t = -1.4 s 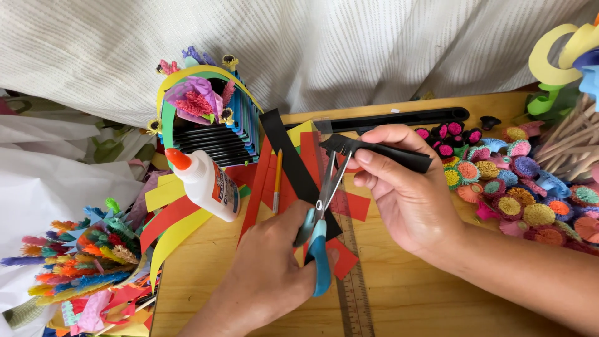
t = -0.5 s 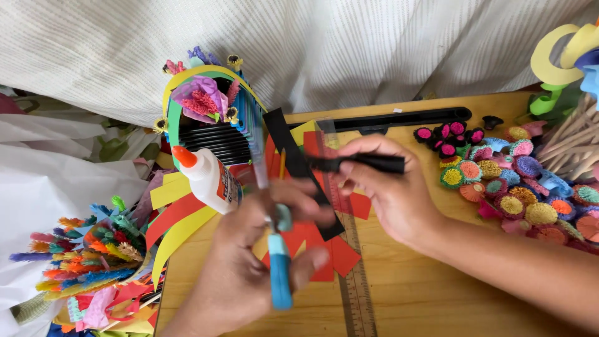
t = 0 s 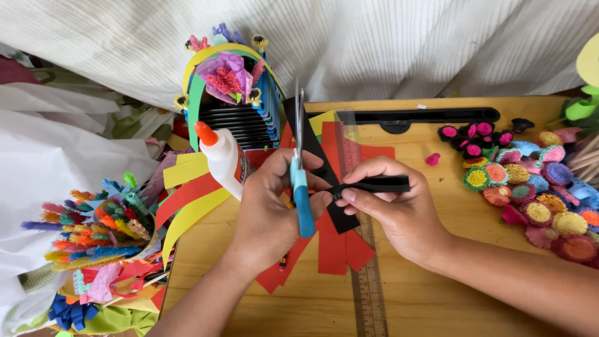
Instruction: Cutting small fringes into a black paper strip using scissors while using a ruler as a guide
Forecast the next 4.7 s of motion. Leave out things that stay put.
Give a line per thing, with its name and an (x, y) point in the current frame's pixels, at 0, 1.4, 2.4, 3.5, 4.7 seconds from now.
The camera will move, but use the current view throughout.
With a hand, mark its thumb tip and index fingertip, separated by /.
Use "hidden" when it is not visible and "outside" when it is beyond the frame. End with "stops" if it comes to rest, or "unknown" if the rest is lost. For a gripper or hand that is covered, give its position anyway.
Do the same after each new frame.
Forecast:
blue-handled scissors: (299, 161) (317, 162) (356, 216) (352, 197) (352, 196)
fringed black paper strip: (363, 186) (358, 199) (421, 129) (400, 161) (388, 171)
left hand: (330, 197)/(319, 169) (334, 207)/(331, 177) (375, 261)/(344, 234) (378, 242)/(350, 219) (379, 240)/(361, 208)
right hand: (346, 195)/(349, 186) (341, 210)/(339, 199) (408, 136)/(414, 119) (383, 172)/(392, 159) (373, 183)/(382, 170)

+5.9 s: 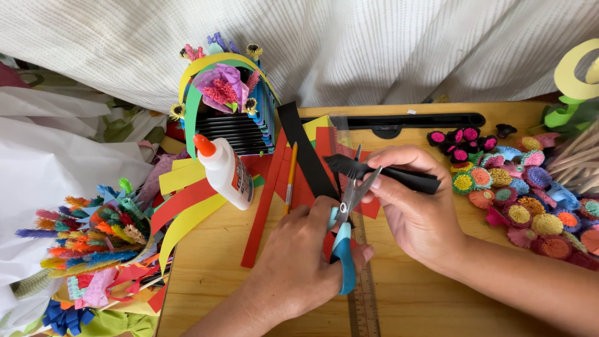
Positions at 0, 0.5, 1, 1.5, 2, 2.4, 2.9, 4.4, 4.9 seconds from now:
fringed black paper strip: (384, 173) (383, 176) (378, 181) (374, 185) (371, 186) (370, 187) (384, 175) (370, 188) (378, 182)
left hand: (366, 251)/(339, 226) (366, 251)/(339, 225) (366, 250)/(344, 219) (365, 248)/(348, 216) (366, 247)/(342, 225) (366, 244)/(342, 221) stops
right hand: (372, 182)/(375, 166) (368, 187)/(376, 172) (364, 191)/(371, 177) (361, 195)/(367, 183) (359, 195)/(364, 185) (360, 195)/(365, 182) (372, 185)/(377, 168) (360, 195)/(365, 185) (368, 191)/(374, 176)

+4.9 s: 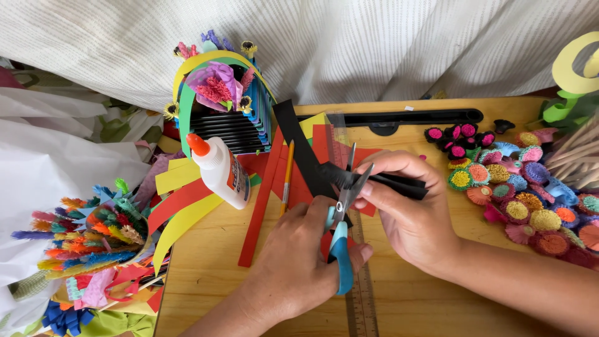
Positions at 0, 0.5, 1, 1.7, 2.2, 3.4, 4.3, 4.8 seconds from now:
left hand: (365, 252)/(342, 219) (366, 249)/(343, 219) (366, 248)/(346, 214) (364, 244)/(349, 213) (362, 243)/(351, 216) (366, 250)/(344, 214) (356, 254)/(338, 232) (356, 244)/(337, 235)

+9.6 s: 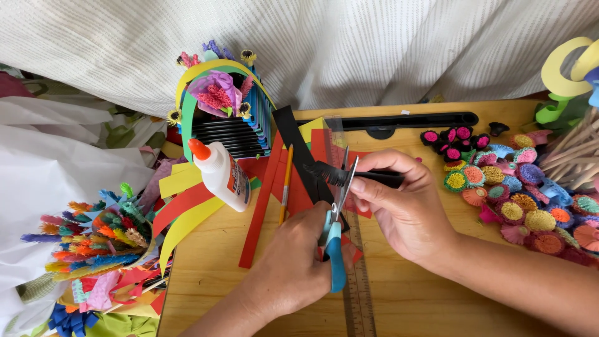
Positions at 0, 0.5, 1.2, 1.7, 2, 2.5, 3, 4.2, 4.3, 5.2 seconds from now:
fringed black paper strip: (356, 176) (356, 176) (356, 175) (354, 175) (350, 174) (350, 173) (349, 173) (343, 177) stops
left hand: (350, 253)/(337, 239) (346, 253)/(335, 241) (345, 250)/(328, 243) (335, 253)/(329, 242) (343, 244)/(331, 240) (342, 240)/(329, 242) (337, 239)/(328, 238) (350, 252)/(333, 243) (343, 244)/(331, 240) (337, 241)/(331, 234)

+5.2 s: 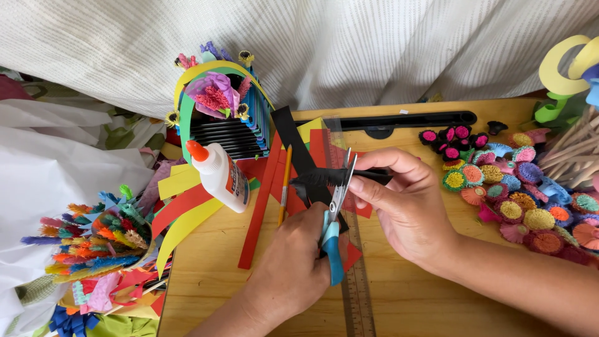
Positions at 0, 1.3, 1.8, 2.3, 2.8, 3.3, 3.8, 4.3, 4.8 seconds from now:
left hand: (336, 242)/(330, 235) (340, 243)/(327, 241) (329, 246)/(325, 241) (340, 242)/(328, 240) (326, 252)/(330, 239) (336, 254)/(330, 238) (341, 256)/(331, 239) (339, 256)/(328, 243) (345, 252)/(331, 242)

